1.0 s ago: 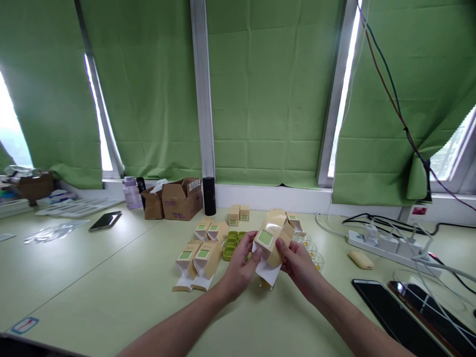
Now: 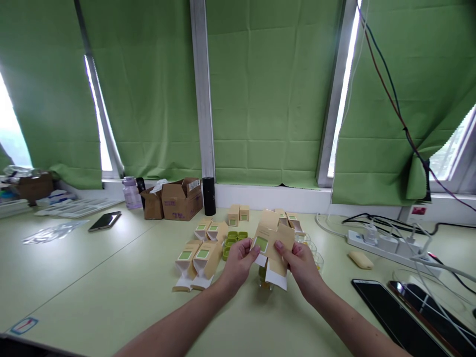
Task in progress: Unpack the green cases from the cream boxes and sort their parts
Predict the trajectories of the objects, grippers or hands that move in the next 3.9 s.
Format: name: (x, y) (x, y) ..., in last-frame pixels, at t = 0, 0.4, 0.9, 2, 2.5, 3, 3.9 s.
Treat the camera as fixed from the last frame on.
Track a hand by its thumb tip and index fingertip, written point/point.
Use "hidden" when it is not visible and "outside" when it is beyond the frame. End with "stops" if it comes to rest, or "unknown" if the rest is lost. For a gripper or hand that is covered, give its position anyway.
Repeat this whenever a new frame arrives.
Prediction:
cream box with green label: (272, 245) (273, 240) (261, 233) (258, 209) (262, 214) (267, 219) (272, 220)
left hand: (265, 245)/(265, 251) (263, 244)/(260, 247) (244, 243)/(248, 241) (254, 207)/(251, 214) (264, 214)/(259, 213) (269, 221)/(264, 218) (266, 214)/(268, 206)
right hand: (276, 241)/(270, 246) (278, 238)/(272, 239) (274, 244)/(277, 236) (267, 252)/(267, 254) (267, 252)/(266, 254) (266, 253)/(266, 255) (277, 245)/(275, 245)

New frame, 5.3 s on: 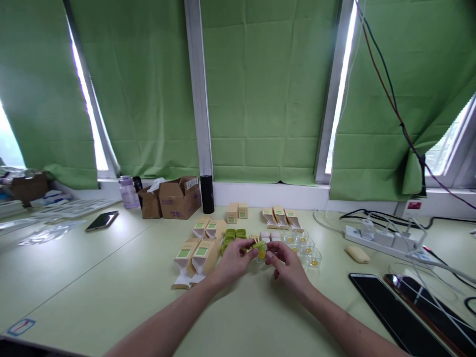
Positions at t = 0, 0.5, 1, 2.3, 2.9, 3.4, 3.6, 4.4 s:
green case shell: (260, 250) (263, 246) (266, 245) (261, 250) (263, 249) (260, 252) (259, 251) (238, 235)
clear plastic case cover: (263, 258) (269, 250) (271, 249) (268, 249) (270, 249) (268, 252) (268, 252) (264, 244)
left hand: (258, 250)/(258, 242) (256, 245)/(261, 240) (258, 249)/(262, 242) (264, 264)/(261, 240) (257, 247)/(260, 240) (256, 247)/(256, 250) (254, 244)/(254, 247) (236, 226)/(234, 234)
right hand: (266, 251)/(266, 249) (274, 244)/(268, 248) (275, 243)/(266, 249) (269, 258)/(270, 237) (268, 260)/(266, 239) (262, 263)/(260, 244) (264, 263)/(262, 244) (271, 251)/(266, 255)

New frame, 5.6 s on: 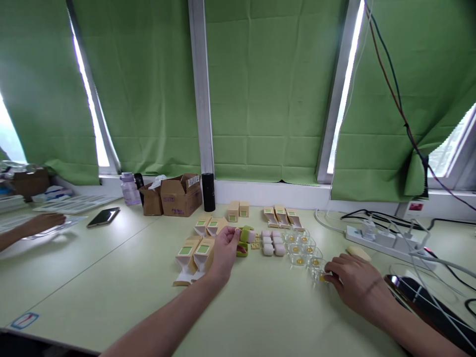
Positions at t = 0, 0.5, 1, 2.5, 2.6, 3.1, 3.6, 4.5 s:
green case shell: (245, 235) (247, 238) (251, 247) (258, 246) stops
pale pink sponge: (252, 237) (253, 238) (258, 248) (265, 248) (266, 248) (266, 248) (264, 249) (268, 245)
left hand: (244, 227)/(240, 235) (246, 235)/(242, 239) (252, 241)/(247, 248) (262, 250)/(263, 237) (263, 250)/(263, 236) (262, 252)/(266, 240) (259, 250)/(266, 242) (263, 255)/(264, 239)
right hand: (330, 272)/(330, 279) (279, 248)/(266, 239) (265, 251)/(255, 243) (268, 254)/(264, 242) (269, 254)/(264, 241) (267, 254)/(261, 240) (268, 252)/(260, 239) (268, 251)/(264, 240)

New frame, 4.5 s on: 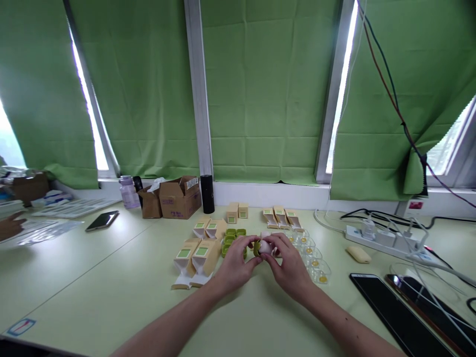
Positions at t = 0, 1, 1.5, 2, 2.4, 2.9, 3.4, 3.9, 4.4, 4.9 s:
green case shell: (257, 248) (252, 235) (250, 233) (250, 233) (247, 231) (245, 229) (254, 235) (263, 241) (266, 247) (269, 250)
pale pink sponge: (266, 247) (275, 236) (275, 240) (280, 249) (278, 258) (279, 259) hidden hidden hidden (281, 261)
left hand: (261, 257)/(261, 241) (250, 242)/(247, 226) (249, 241)/(246, 225) (249, 241)/(246, 225) (246, 238)/(242, 223) (246, 236)/(240, 222) (256, 241)/(250, 230) (256, 239)/(265, 246) (261, 244)/(269, 250) (259, 249)/(260, 241)
right hand: (266, 252)/(262, 242) (280, 235)/(275, 229) (270, 249)/(272, 227) (290, 257)/(279, 249) (285, 255)/(281, 259) (287, 258)/(281, 258) (273, 252)/(266, 235) (266, 256)/(268, 234) (270, 257)/(270, 239) (268, 258)/(267, 240)

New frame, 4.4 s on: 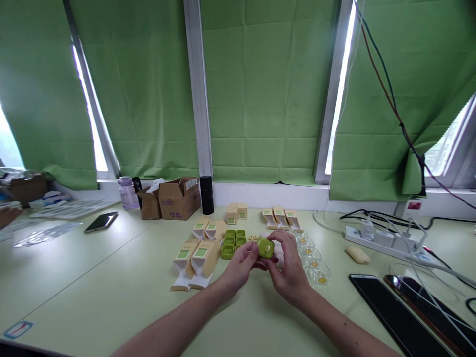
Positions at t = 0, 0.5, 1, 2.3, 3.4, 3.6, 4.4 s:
green case shell: (266, 248) (268, 251) (268, 250) (263, 258) (262, 250) (262, 249) (263, 255)
small yellow plastic loop: (267, 249) (259, 248) (258, 248) (255, 257) hidden hidden hidden
left hand: (260, 245)/(268, 251) (258, 250)/(260, 241) (258, 251)/(259, 248) (259, 256)/(253, 259) (261, 259)/(261, 240) (263, 258)/(262, 239) (260, 261)/(266, 247)
right hand: (269, 258)/(269, 240) (267, 259)/(267, 241) (267, 258)/(264, 241) (267, 265)/(259, 246) (269, 258)/(263, 237) (271, 256)/(265, 237) (273, 253)/(264, 256)

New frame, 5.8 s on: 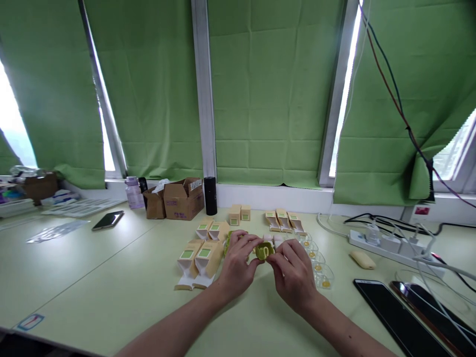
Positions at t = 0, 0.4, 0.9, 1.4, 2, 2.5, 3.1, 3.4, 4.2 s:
green case shell: (264, 251) (249, 234) (249, 234) (249, 234) (254, 237) (257, 236) (246, 234) (245, 233) (245, 263)
left hand: (258, 255)/(265, 241) (248, 242)/(247, 227) (247, 242)/(246, 227) (248, 242)/(246, 227) (253, 244)/(251, 229) (254, 236)/(253, 234) (241, 227)/(245, 237) (244, 230)/(243, 239) (245, 269)/(246, 275)
right hand: (274, 257)/(268, 264) (271, 256)/(266, 262) (262, 255)/(259, 259) (263, 259)/(261, 260) (263, 285)/(255, 278) (267, 275)/(258, 266) (261, 290)/(254, 287) (261, 291)/(254, 288) (259, 294)/(254, 293)

